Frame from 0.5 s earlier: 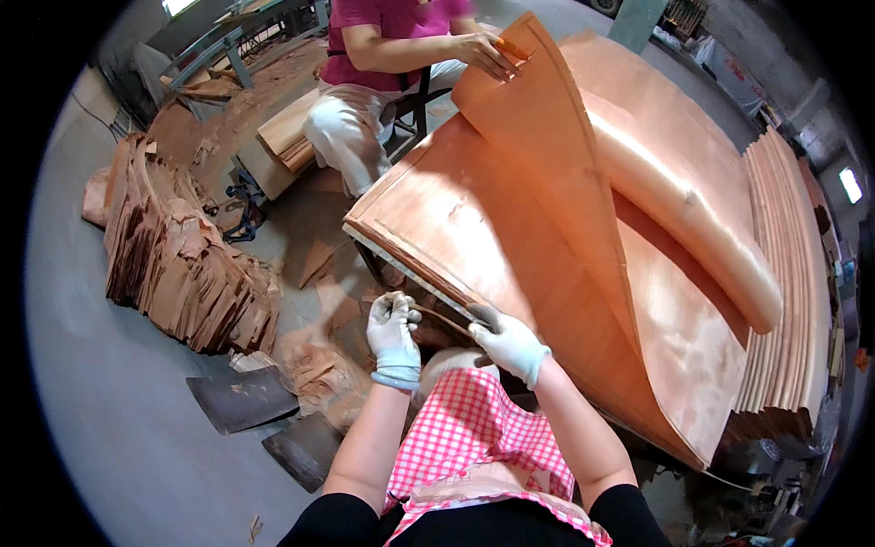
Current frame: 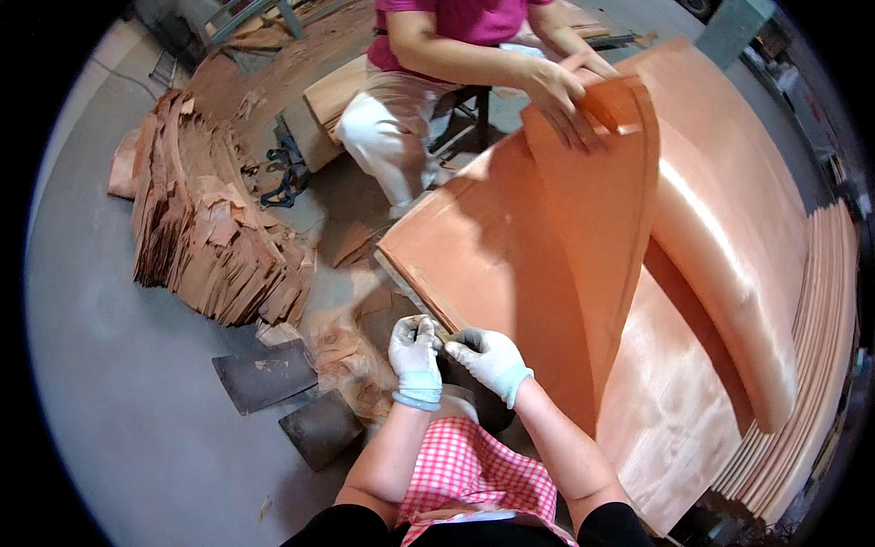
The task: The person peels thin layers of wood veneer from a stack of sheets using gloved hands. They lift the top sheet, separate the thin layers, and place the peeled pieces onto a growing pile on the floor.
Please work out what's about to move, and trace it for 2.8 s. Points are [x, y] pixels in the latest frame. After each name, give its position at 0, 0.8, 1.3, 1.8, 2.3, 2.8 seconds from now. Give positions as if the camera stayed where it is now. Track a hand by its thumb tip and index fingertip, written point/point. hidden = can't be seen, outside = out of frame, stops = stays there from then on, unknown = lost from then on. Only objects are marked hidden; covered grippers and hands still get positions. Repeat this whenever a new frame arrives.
thin narrow veneer strip: [443, 338] [417, 306] [423, 276] stops
left hand: [425, 319]/[422, 319] [408, 281]/[406, 282] [406, 257]/[403, 257] [399, 243]/[391, 237] [417, 272]/[409, 249] [416, 275]/[407, 252]
right hand: [449, 349]/[453, 343] [419, 317]/[419, 326] [431, 284]/[432, 295] [440, 274]/[440, 285] [437, 277]/[437, 292] [440, 281]/[440, 295]

